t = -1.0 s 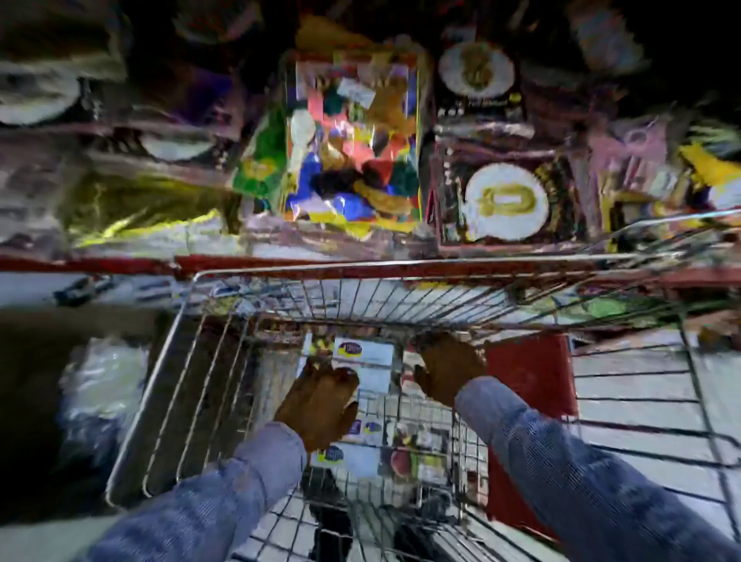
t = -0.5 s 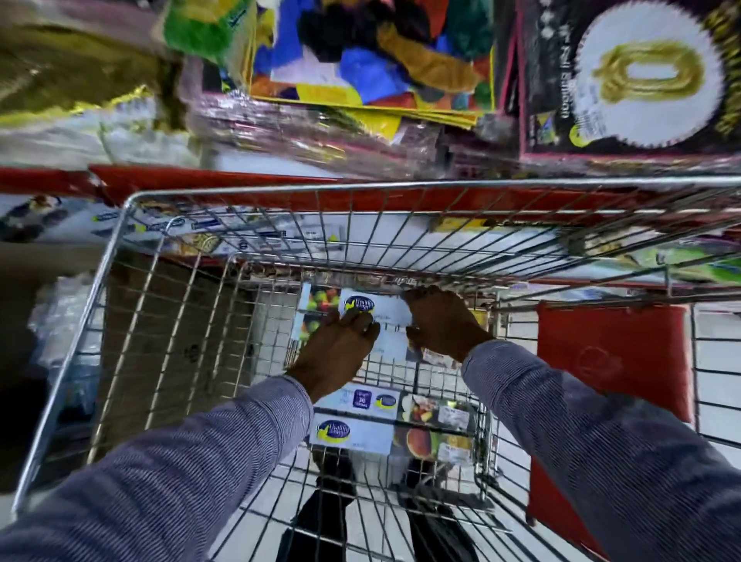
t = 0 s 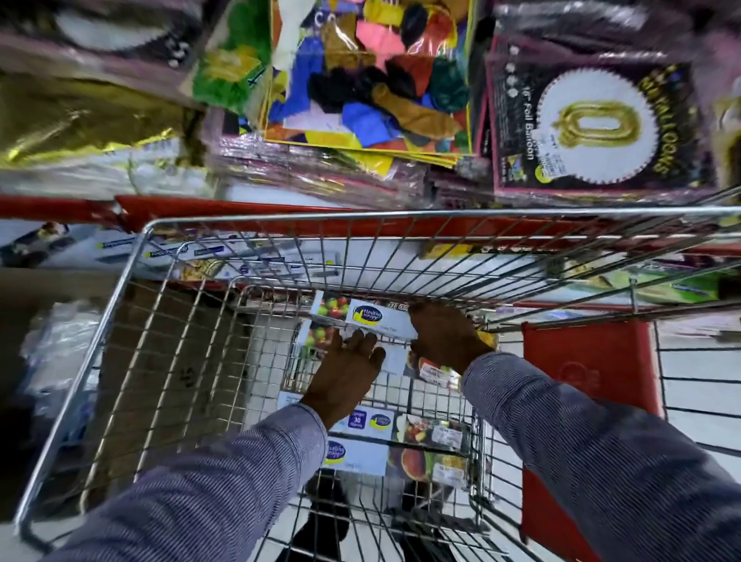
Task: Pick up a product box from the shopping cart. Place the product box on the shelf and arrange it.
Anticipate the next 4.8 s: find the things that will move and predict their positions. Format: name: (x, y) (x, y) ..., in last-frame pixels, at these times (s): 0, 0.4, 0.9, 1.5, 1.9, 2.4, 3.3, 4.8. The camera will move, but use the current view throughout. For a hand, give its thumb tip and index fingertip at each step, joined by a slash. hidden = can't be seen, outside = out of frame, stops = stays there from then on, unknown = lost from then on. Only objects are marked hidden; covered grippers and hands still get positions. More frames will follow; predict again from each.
light blue cling film box: (399, 323) (413, 313) (452, 89) hidden outside outside outside outside
light blue cling film box: (386, 357) (389, 357) (433, 273) hidden hidden hidden hidden hidden
left hand: (341, 390)/(357, 366) (349, 365)/(363, 343) (374, 367)/(399, 228) unknown
right hand: (416, 344)/(415, 314) (430, 334)/(430, 301) (615, 85)/outside unknown

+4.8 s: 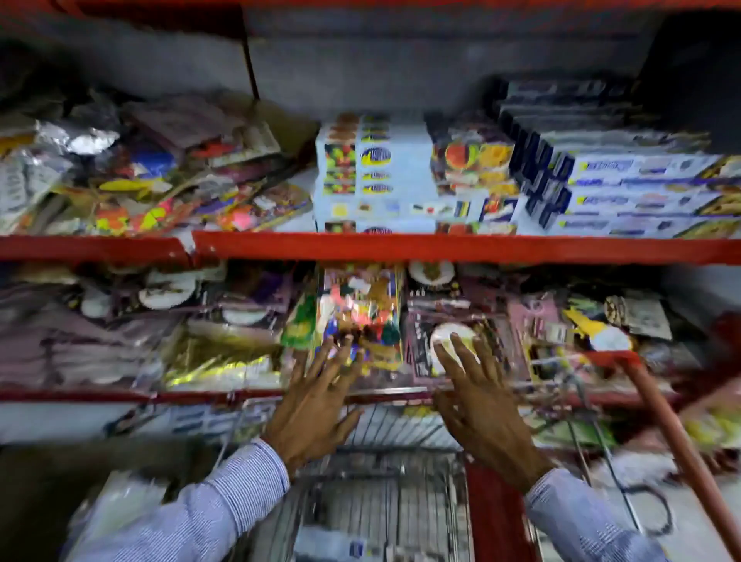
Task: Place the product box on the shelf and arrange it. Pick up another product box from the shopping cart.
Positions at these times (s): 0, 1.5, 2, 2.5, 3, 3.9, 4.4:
light blue cling film box: (370, 548) (374, 481) (366, 364) (394, 147) (422, 112) (415, 125) (421, 113)
light blue cling film box: hidden (369, 561) (376, 454) (407, 274) (420, 204) (415, 169) (419, 146)
left hand: (361, 408)/(359, 358) (347, 556)/(353, 543) (356, 472)/(362, 435) (381, 302)/(369, 258) (397, 222)/(403, 172) (402, 185)/(406, 141) (403, 153)/(403, 118)
right hand: (433, 386)/(436, 345) (390, 503)/(390, 466) (389, 380)/(393, 346) (415, 187)/(426, 155) (434, 137)/(435, 104) (440, 120)/(425, 107) (448, 113)/(457, 134)

